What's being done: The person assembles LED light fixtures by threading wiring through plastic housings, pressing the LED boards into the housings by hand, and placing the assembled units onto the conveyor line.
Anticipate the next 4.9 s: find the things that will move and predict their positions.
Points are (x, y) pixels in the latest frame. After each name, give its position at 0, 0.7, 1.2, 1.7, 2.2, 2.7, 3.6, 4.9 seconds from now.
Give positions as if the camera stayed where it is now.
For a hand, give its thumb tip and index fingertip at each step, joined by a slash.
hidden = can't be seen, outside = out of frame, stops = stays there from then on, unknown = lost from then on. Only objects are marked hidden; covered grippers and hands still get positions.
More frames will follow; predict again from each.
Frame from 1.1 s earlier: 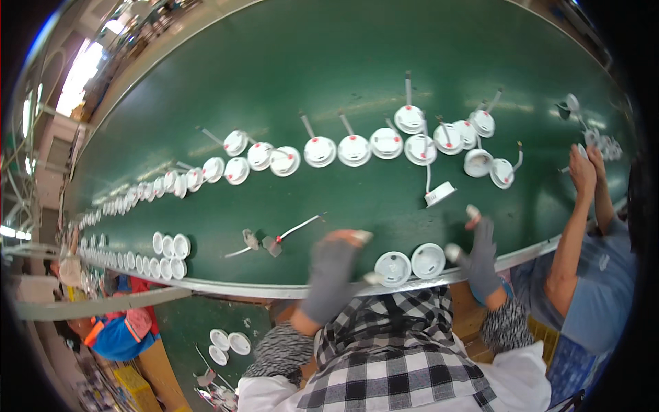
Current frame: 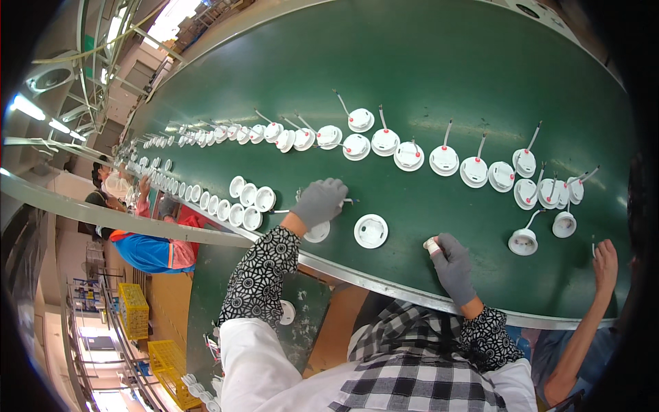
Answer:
LED board with white wire and red grommet: (321, 198) (434, 280) (443, 312) (452, 273) (445, 300) (498, 249) (461, 273) (404, 287)
round white plastic housing: (371, 231) (371, 231) (371, 231) (371, 231) (371, 231) (371, 231) (413, 284) (392, 291)
left hand: (339, 206)/(340, 199) (414, 279)/(415, 260) (384, 267)/(393, 278) (394, 305)/(401, 307) (424, 311)/(425, 309) (347, 216)/(347, 200) (423, 315)/(415, 266) (394, 308)/(382, 265)
right hand: (430, 248)/(434, 247) (426, 294)/(423, 304) (433, 320)/(441, 329) (477, 279)/(478, 241) (445, 293)/(439, 303) (507, 246)/(495, 244) (471, 277)/(461, 276) (394, 315)/(401, 284)

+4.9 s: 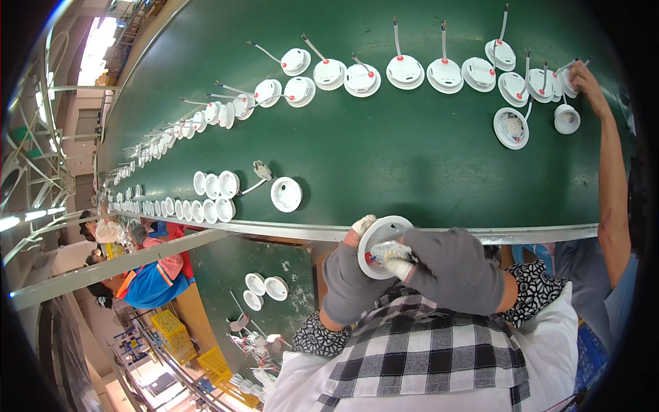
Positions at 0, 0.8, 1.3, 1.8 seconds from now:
LED board with white wire and red grommet: (391, 253) (399, 271) (422, 266) (430, 305)
round white plastic housing: (386, 246) (400, 259) (406, 264) (431, 300)
left hand: (398, 262)/(364, 218) (373, 269)/(380, 255) (389, 287)/(391, 274) (387, 295)/(390, 323)
right hand: (396, 277)/(393, 237) (397, 301)/(403, 223) (427, 306)/(426, 219) (432, 328)/(422, 283)

